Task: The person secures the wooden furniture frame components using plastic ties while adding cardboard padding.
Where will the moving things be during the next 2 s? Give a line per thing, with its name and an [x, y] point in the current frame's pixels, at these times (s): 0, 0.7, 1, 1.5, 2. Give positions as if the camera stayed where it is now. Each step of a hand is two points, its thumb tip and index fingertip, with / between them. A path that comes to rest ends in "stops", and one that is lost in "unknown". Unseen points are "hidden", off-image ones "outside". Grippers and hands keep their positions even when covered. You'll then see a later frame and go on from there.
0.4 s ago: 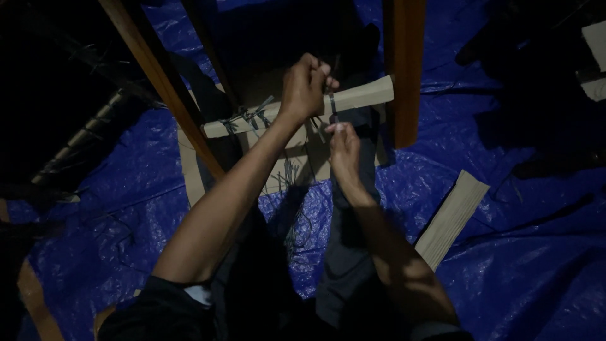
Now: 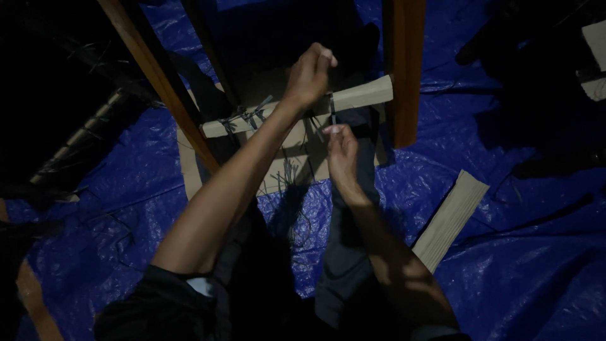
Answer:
left hand: [325, 49]/[330, 58] [317, 100]/[318, 81] [296, 96]/[308, 84] [311, 82]/[308, 81] [304, 73]/[304, 75]
right hand: [334, 128]/[326, 133] [336, 131]/[327, 135] [336, 131]/[327, 135] [336, 131]/[327, 133] [341, 119]/[337, 118]

